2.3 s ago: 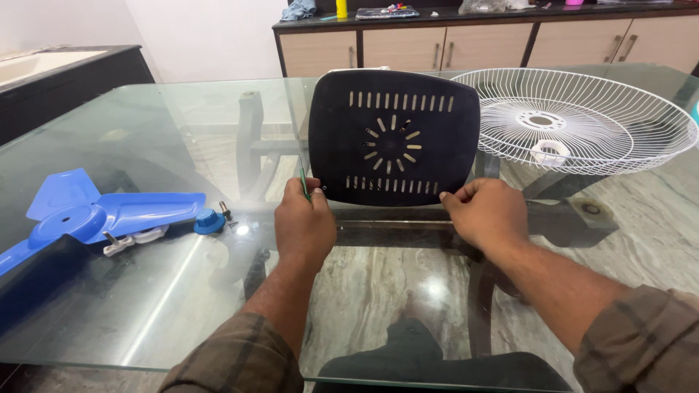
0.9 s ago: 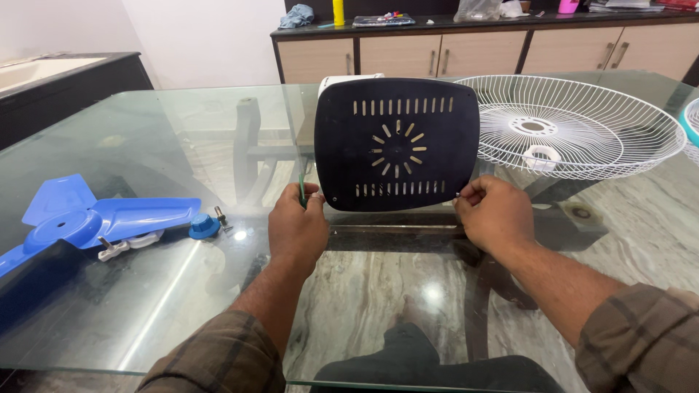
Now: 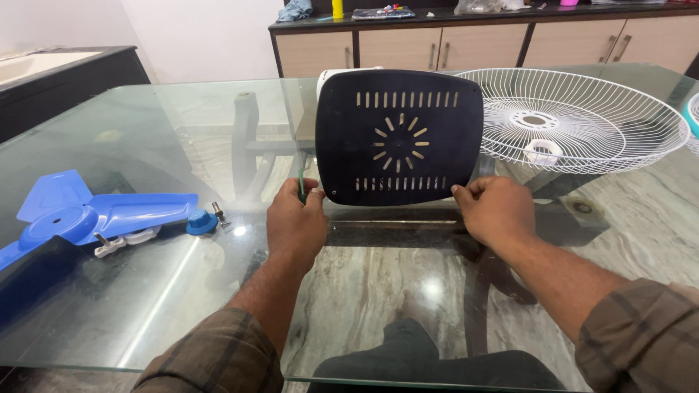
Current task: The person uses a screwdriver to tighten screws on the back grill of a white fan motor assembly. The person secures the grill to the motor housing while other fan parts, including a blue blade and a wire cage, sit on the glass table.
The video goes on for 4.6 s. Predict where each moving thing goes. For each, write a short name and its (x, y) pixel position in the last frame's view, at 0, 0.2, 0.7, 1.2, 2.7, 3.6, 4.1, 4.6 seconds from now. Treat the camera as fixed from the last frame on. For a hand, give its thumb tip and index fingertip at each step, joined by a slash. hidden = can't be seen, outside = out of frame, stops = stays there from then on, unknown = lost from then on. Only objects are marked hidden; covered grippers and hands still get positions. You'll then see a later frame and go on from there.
right hand: (456, 193)/(466, 204) (455, 198)/(463, 194) (454, 195)/(466, 203) (454, 194)/(464, 202) (456, 200)/(465, 200) (475, 191)/(481, 182) (503, 197)/(506, 192) (480, 203)/(492, 162)

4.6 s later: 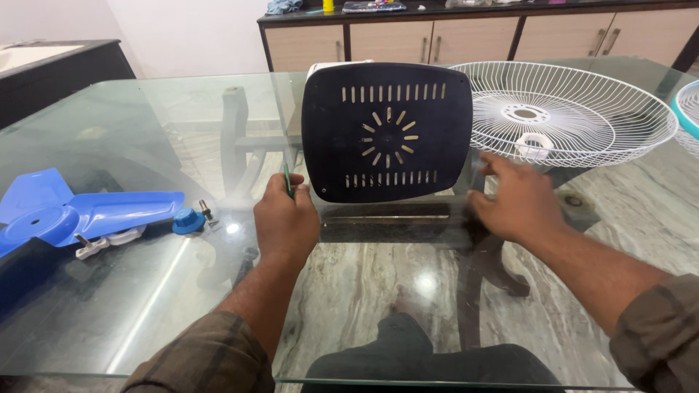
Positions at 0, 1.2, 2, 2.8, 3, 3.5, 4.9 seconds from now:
white fan body with black base plate: (387, 133) (320, 131) (307, 118) (328, 116) (318, 115) stops
green screwdriver: (287, 180) (297, 170) (261, 154) (305, 162) (317, 166) (335, 203) (362, 206)
left hand: (301, 186)/(300, 182) (306, 180)/(299, 170) (300, 179)/(273, 177) (342, 181)/(309, 189) (344, 182)/(314, 194) (338, 208)/(323, 218) (358, 222)/(353, 208)
right hand: (474, 197)/(485, 157) (409, 220)/(364, 183) (406, 224)/(376, 197) (378, 205)/(367, 184) (389, 200)/(372, 189) (415, 225)/(408, 219) (425, 219)/(420, 190)

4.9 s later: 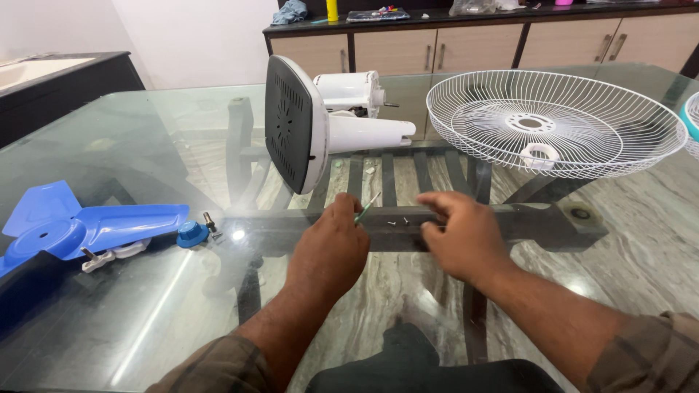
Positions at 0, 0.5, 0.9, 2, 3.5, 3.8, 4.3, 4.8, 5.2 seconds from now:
white fan body with black base plate: (319, 123) (319, 123) (319, 123) (319, 123) (319, 123) (319, 123) (319, 124) (329, 128) (338, 131)
green screwdriver: (363, 213) (430, 220) (494, 199) (468, 208) (466, 209) (466, 210) (465, 213) (464, 216) (440, 236)
left hand: (358, 229)/(353, 215) (407, 236)/(378, 207) (434, 258)/(407, 213) (280, 247)/(239, 224) (280, 250)/(247, 234) (302, 243)/(274, 204) (342, 229)/(302, 174) (357, 237)/(345, 193) (378, 250)/(364, 191)
right hand: (425, 225)/(420, 197) (430, 209)/(430, 207) (468, 179)/(454, 196) (437, 191)/(434, 211) (435, 191)/(435, 213) (436, 193)/(435, 213) (432, 198)/(435, 217) (429, 206)/(435, 217) (407, 233)/(420, 216)

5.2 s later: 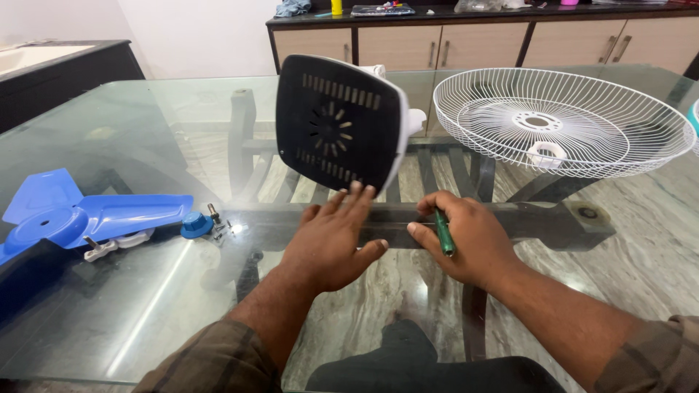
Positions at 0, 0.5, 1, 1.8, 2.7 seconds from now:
white fan body with black base plate: (343, 124) (349, 129) (353, 127) (387, 134) (423, 138)
green screwdriver: (443, 231) (445, 200) (432, 189) (464, 187) (413, 253)
left hand: (381, 244)/(367, 185) (362, 227)/(352, 210) (365, 226)/(355, 224) (336, 211)/(311, 182) (377, 245)/(371, 238)
right hand: (411, 228)/(424, 211) (406, 210)/(428, 198) (393, 200)/(417, 185) (449, 182)/(469, 177) (387, 242)/(399, 229)

